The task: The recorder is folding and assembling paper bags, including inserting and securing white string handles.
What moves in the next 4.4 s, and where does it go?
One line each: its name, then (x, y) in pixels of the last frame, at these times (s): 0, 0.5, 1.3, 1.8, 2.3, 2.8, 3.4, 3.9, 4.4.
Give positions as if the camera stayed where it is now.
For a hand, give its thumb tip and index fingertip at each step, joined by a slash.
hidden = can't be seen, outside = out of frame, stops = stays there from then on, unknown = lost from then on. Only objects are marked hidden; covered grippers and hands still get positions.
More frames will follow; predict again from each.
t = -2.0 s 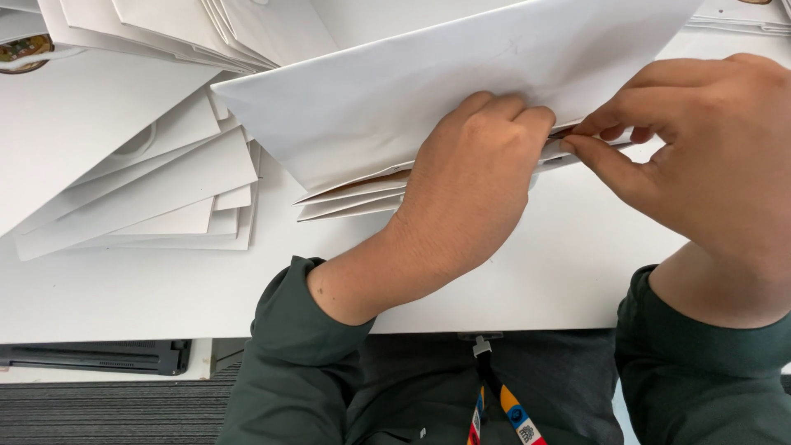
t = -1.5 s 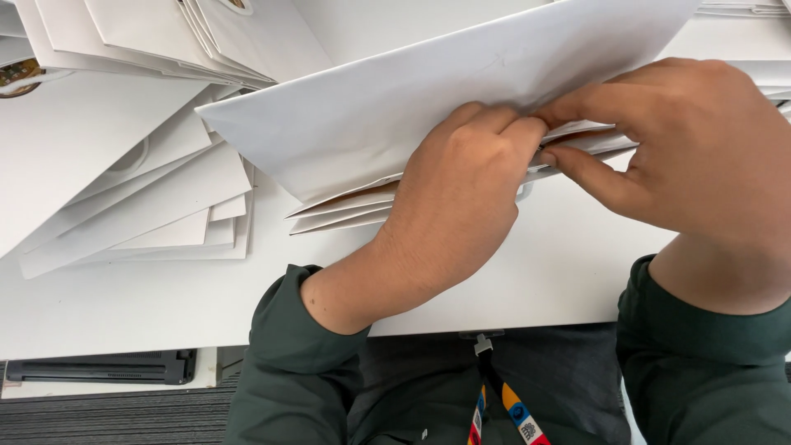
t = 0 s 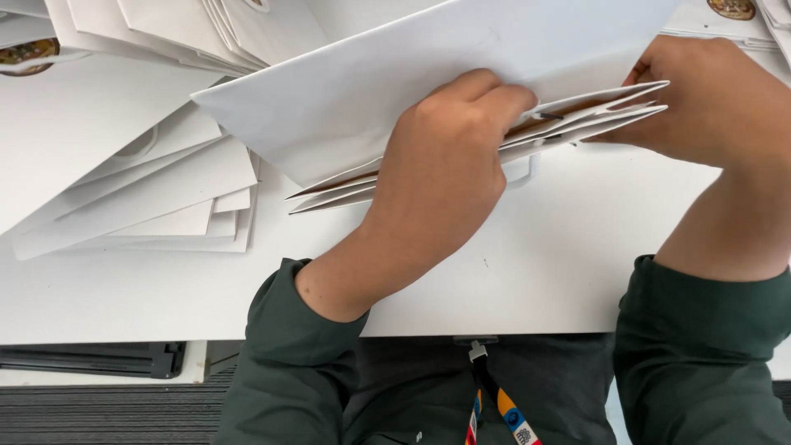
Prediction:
white paper bag with round logo: (445, 87) (440, 89) (480, 118) (491, 110) (487, 108) (476, 106) (479, 107) (484, 111) (491, 101)
white string handle: hidden hidden (568, 77) (589, 83) (561, 133) hidden hidden (548, 146) hidden
left hand: (485, 127)/(525, 101) (491, 143)/(501, 135) (515, 126)/(520, 69) (499, 138)/(517, 137) (505, 136)/(519, 126) (501, 144)/(507, 121) (508, 142)/(518, 111) (505, 139)/(520, 122) (521, 141)/(523, 123)
right hand: (604, 140)/(639, 106) (739, 139)/(728, 130) (570, 84)/(582, 46) (641, 87)/(643, 67) (593, 164)/(609, 126) (537, 139)/(526, 128) (527, 135)/(529, 122) (592, 103)/(575, 130) (548, 154)/(548, 142)

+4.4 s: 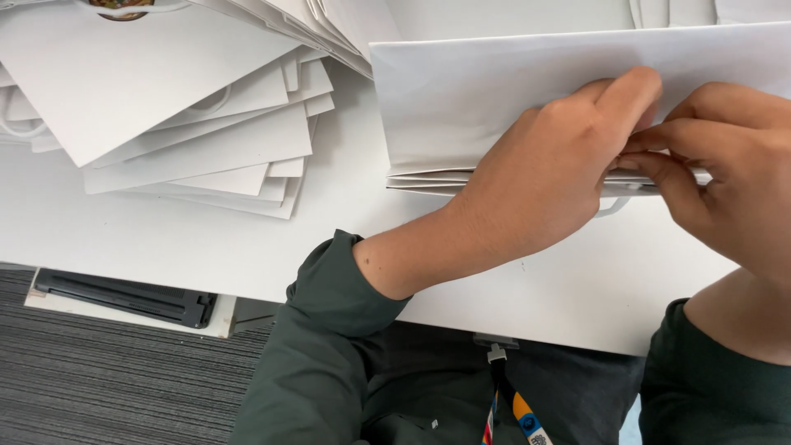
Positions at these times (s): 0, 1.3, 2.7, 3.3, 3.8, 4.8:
white paper bag with round logo: (587, 93) (601, 109) (618, 87) (624, 90) (619, 77) (608, 81)
white string handle: hidden (555, 152) (559, 155) (563, 155) (570, 143) (620, 141)
left hand: (619, 135)/(631, 114) (483, 166)/(501, 173) (484, 155)/(518, 158) (494, 159)/(520, 155) (515, 148)/(540, 141) (527, 149)/(537, 136)
right hand: (633, 155)/(637, 143) (572, 127)/(575, 127) (598, 127)/(578, 142) (568, 130)/(578, 128) (585, 113)/(591, 116) (581, 127)/(573, 114)

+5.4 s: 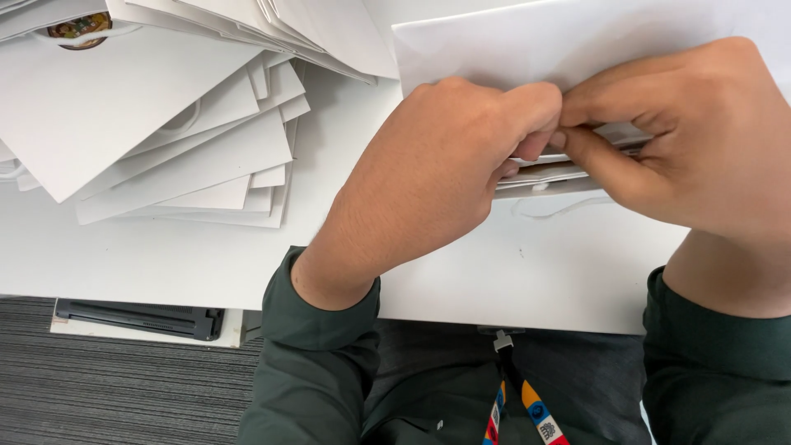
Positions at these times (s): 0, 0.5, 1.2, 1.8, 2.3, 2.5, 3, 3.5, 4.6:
white string handle: (618, 130) (620, 127) (608, 117) hidden hidden hidden hidden hidden (645, 122)
left hand: (506, 142)/(518, 146) (506, 144)/(519, 146) (515, 138)/(528, 125) (509, 147)/(521, 131) (492, 162)/(524, 139) (491, 160)/(524, 139) (494, 167)/(519, 149) (498, 158)/(527, 142) (541, 167)/(522, 171)
right hand: (575, 124)/(557, 121) (603, 122)/(566, 118) (593, 115)/(565, 111) (548, 152)/(571, 145) (552, 158)/(576, 167) (560, 146)/(586, 155) (571, 162)/(581, 148) (577, 154)/(580, 138) (745, 141)/(702, 83)

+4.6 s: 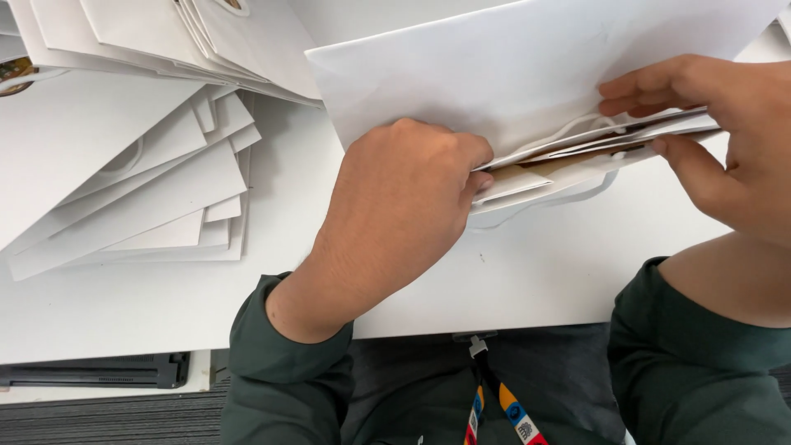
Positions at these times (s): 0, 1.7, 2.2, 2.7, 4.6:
white paper bag with round logo: (531, 87) (475, 73) (497, 68) (490, 49) (490, 65)
left hand: (486, 172)/(469, 177) (441, 159)/(469, 151) (431, 146)/(470, 143) (428, 103)/(462, 92) (418, 137)/(400, 66)
right hand: (664, 134)/(621, 84) (525, 114)/(524, 82) unknown

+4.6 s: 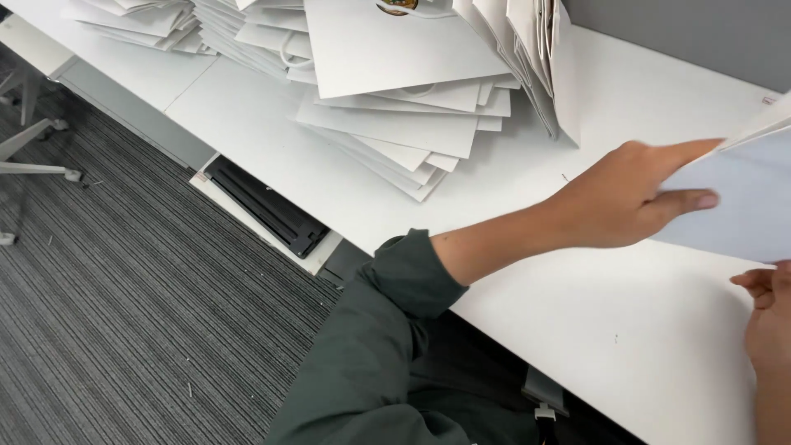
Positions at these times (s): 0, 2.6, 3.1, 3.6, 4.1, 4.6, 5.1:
white paper bag with round logo: (742, 198) hidden (561, 8) stops
left hand: (716, 201)/(743, 143) (607, 139)/(569, 102) (690, 221)/(710, 157) (746, 339)/outside (709, 342)/(789, 298) (737, 340)/outside outside
right hand: (780, 283)/(762, 282) (568, 128)/(569, 102) (666, 192)/(693, 161) (724, 245)/outside (692, 269)/outside outside outside

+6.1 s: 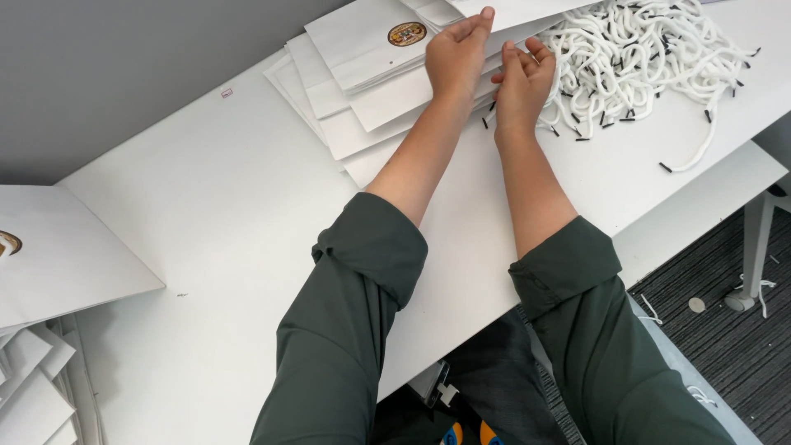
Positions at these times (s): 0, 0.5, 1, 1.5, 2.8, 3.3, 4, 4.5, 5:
white paper bag with round logo: (519, 6) (393, 62) (143, 292) (84, 324) (260, 349) (273, 336) (279, 332) stops
left hand: (491, 11)/(486, 26) (290, 96)/(283, 82) (69, 265)/(66, 251) (215, 330)/(189, 297) (174, 316)/(105, 319) (208, 316)/(163, 305) (204, 325)/(170, 312) (335, 307)/(324, 282) (518, 139)/(535, 98)
right hand: (507, 45)/(524, 43) (603, 62)/(515, 11) (345, 178)/(330, 146) (324, 239)/(292, 203) (340, 256)/(337, 204) (334, 270)/(331, 217) (328, 296)/(312, 236) (389, 124)/(397, 116) (563, 90)/(562, 62)

